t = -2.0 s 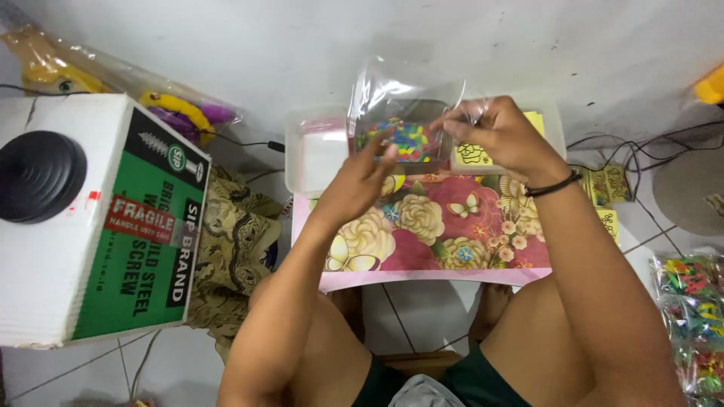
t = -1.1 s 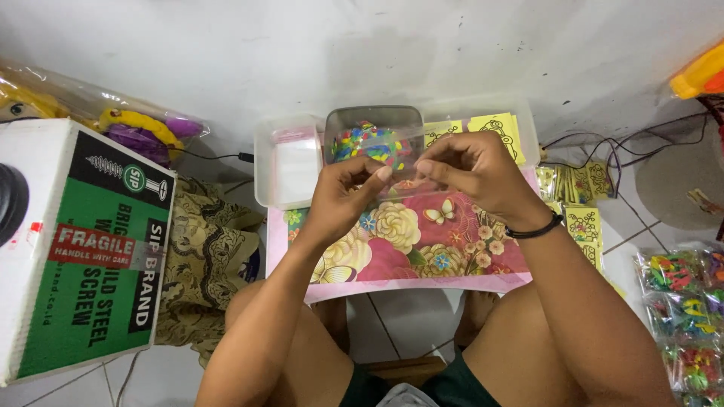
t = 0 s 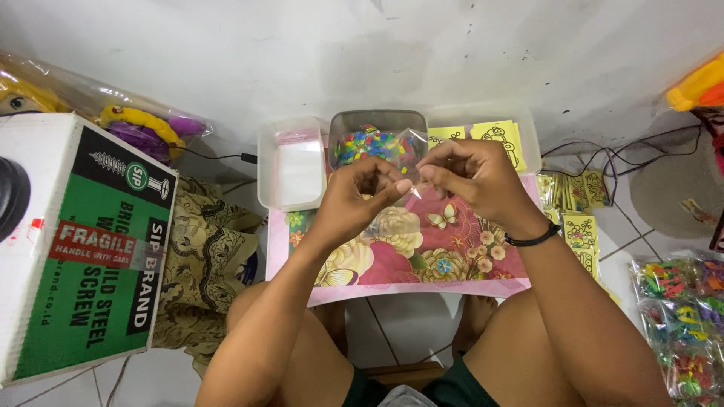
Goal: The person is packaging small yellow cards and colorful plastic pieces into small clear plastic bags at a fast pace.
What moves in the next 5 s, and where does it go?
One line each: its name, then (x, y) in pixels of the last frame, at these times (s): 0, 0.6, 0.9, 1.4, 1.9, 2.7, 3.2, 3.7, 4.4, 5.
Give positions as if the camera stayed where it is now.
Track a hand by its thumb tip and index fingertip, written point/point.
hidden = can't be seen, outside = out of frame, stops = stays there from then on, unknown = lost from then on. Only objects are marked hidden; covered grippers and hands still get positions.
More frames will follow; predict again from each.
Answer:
small clear plastic bag: (402, 183) (407, 178) (410, 184) (388, 156) (388, 159) (390, 164) (396, 163) (397, 177) (394, 181) (421, 187)
yellow card with flower drawing: (447, 145) (447, 145) (447, 145) (447, 145) (449, 151) (469, 115) (508, 131) (467, 134) (452, 141) (439, 190)
left hand: (406, 190)/(400, 183) (411, 203)/(411, 196) (404, 204)/(402, 196) (373, 181)/(375, 174) (374, 182)/(379, 177) (380, 186)/(377, 179) (389, 185)/(382, 184) (395, 191)/(389, 187) (393, 188)/(391, 182) (409, 225)/(415, 195)
right hand: (426, 172)/(422, 168) (439, 156)/(437, 159) (475, 124)/(471, 137) (474, 164)/(462, 158) (447, 166)/(453, 164) (500, 103)/(501, 69) (526, 122)/(535, 105) (497, 118)/(487, 131) (483, 134)/(488, 128) (452, 174)/(442, 169)

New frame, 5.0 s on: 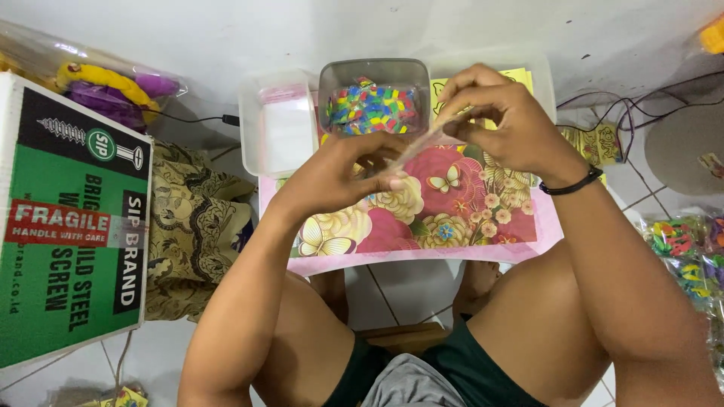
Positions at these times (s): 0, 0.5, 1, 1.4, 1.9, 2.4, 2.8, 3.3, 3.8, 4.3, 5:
small clear plastic bag: (416, 147) (425, 130) (406, 123) (407, 146) (395, 105) (371, 92) (340, 85) (345, 88) (343, 95) (350, 97) (351, 99)
yellow card with flower drawing: (432, 136) (431, 129) (404, 124) (402, 157) (390, 109) (356, 97) (328, 91) (333, 94) (336, 100) stops
left hand: (403, 190)/(410, 156) (395, 158)/(385, 154) (386, 140)/(374, 141) (395, 151)/(384, 148) (360, 105)/(349, 83) (345, 112)/(338, 86) (322, 106)/(314, 86) (324, 112)/(319, 90) (327, 116)/(322, 93) (328, 116)/(327, 96) (331, 117)/(330, 95)
right hand: (452, 132)/(440, 125) (461, 126)/(444, 128) (454, 108)/(440, 85) (434, 136)/(425, 122) (440, 105)/(438, 80) (422, 100)/(418, 100) (414, 107)/(406, 98) (400, 141)/(414, 134) (411, 139)/(418, 130) (409, 135)/(418, 129) (406, 135)/(416, 127)

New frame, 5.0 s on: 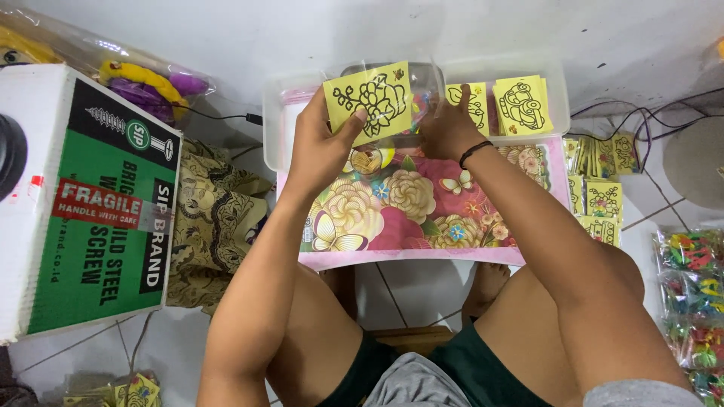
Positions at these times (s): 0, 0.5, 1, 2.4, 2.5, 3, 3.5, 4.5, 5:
small clear plastic bag: (380, 99) (379, 100) (380, 101) (375, 97) (376, 97) (377, 100) (383, 99) (422, 111) (407, 112)
yellow card with flower drawing: (369, 103) (369, 105) (369, 106) (365, 102) (365, 103) (366, 106) (370, 103) (405, 117) (391, 117)
strip of colorful plastic pieces: hidden hidden hidden (432, 95) (438, 90) (460, 88) (464, 102) (439, 109) (421, 111)
left hand: (360, 116)/(360, 96) (360, 118)/(360, 97) (362, 119)/(362, 99) (355, 115)/(353, 93) (357, 114)/(354, 95) (358, 117)/(355, 95) (360, 114)/(358, 98) (397, 130)/(396, 118) (398, 131)/(386, 117)
right hand: (425, 138)/(435, 131) (429, 139)/(433, 136) (426, 138)/(430, 133) (456, 117)/(450, 116) (462, 110)/(455, 106) (474, 100)/(472, 90) (491, 106)/(478, 100) (468, 110)/(485, 83) (455, 119)/(470, 89)

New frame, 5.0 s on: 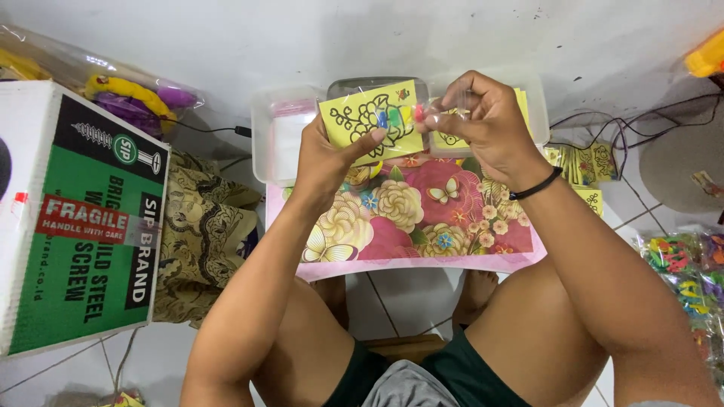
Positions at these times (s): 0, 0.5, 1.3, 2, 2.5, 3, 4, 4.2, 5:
small clear plastic bag: (387, 118) (387, 119) (409, 136) (415, 140) (411, 143) (397, 135) (358, 123) stops
yellow card with flower drawing: (371, 122) (369, 124) (390, 141) (397, 144) (393, 147) (382, 139) (351, 126) (350, 125) (348, 120)
strip of colorful plastic pieces: (400, 116) (401, 115) (407, 134) (394, 134) (387, 134) (367, 124) (335, 112) (334, 112) (331, 107)
left hand: (379, 136)/(367, 122) (381, 142)/(367, 123) (359, 118)/(377, 126) (382, 146)/(385, 141) (384, 141)/(386, 140) (371, 129)/(374, 131) (344, 118)/(345, 116) (343, 119)/(345, 116) (338, 114)/(340, 112)
right hand: (433, 124)/(446, 94) (431, 136)/(438, 96) (416, 139)/(427, 135) (417, 134)/(424, 135) (407, 133)/(424, 135) (411, 103)/(423, 124) (376, 176)/(371, 173) (373, 178)/(374, 176) (382, 147)/(377, 132)

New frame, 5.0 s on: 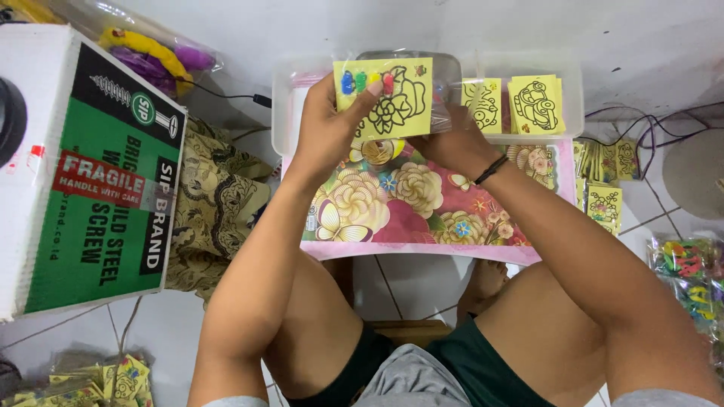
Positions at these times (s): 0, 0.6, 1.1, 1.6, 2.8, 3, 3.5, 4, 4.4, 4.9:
small clear plastic bag: (396, 96) (400, 89) (442, 111) (440, 110) (438, 112) (433, 105) (435, 90) (461, 115) (440, 134) (435, 135)
yellow card with flower drawing: (385, 98) (385, 93) (425, 118) (424, 115) (422, 115) (417, 108) (423, 96) (460, 127) (440, 143) (435, 150)
strip of colorful plastic pieces: (368, 83) (364, 78) (405, 103) (403, 100) (406, 101) (399, 98) (407, 87) (451, 154) (436, 171) (429, 173)
thin wooden stick: hidden (509, 74) (468, 95) (452, 91) hidden hidden hidden hidden hidden hidden
left hand: (375, 91)/(376, 90) (370, 84)/(372, 87) (410, 106)/(413, 108) (422, 128)/(411, 108) (422, 126)/(411, 106) (417, 116)/(404, 101) (371, 85)/(390, 93) (421, 112)/(417, 89) (411, 111)/(412, 110) (409, 107)/(409, 105)
right hand: (409, 132)/(405, 116) (529, 78)/(532, 68) (477, 128)/(479, 111) (483, 119)/(485, 103) (481, 120)/(461, 116) (500, 82)/(484, 86) (447, 116)/(444, 121) (471, 127)/(479, 133) (472, 126)/(471, 124) (475, 113)/(471, 113)

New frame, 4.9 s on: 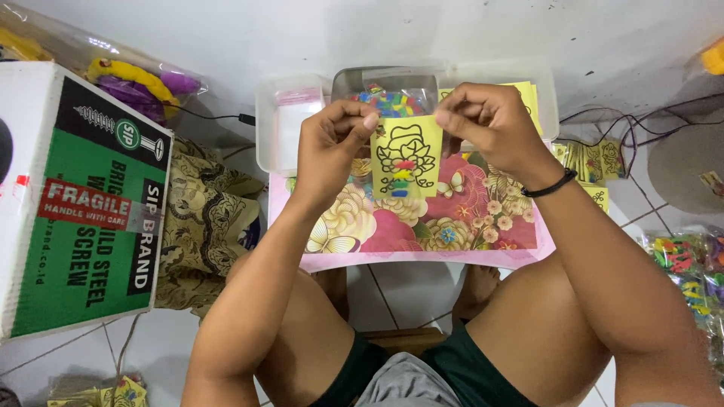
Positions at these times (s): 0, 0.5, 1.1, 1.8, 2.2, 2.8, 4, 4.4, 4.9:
small clear plastic bag: (404, 142) (403, 131) (406, 136) (407, 144) (416, 146) (408, 130) (411, 121) (410, 124) (433, 131)
yellow card with flower drawing: (405, 156) (405, 146) (408, 145) (407, 146) (416, 147) (408, 130) (411, 121) (410, 124) (433, 131)
strip of colorful plastic pieces: (402, 179) (404, 169) (402, 163) (402, 163) (414, 170) (408, 154) (411, 142) (408, 145) (433, 156)
left hand: (377, 117)/(377, 115) (370, 118)/(374, 109) (384, 128)/(377, 103) (379, 119)/(372, 123) (383, 133)/(381, 130) (373, 120)/(373, 123) (386, 133)/(377, 143) (380, 138)/(373, 143) (397, 146)/(392, 148)
right hand: (440, 119)/(437, 119) (447, 119)/(468, 52) (439, 128)/(433, 93) (439, 123)/(439, 114) (447, 107)/(447, 113) (445, 120)/(443, 122) (453, 115)/(471, 72) (452, 131)/(445, 90) (467, 137)/(472, 134)

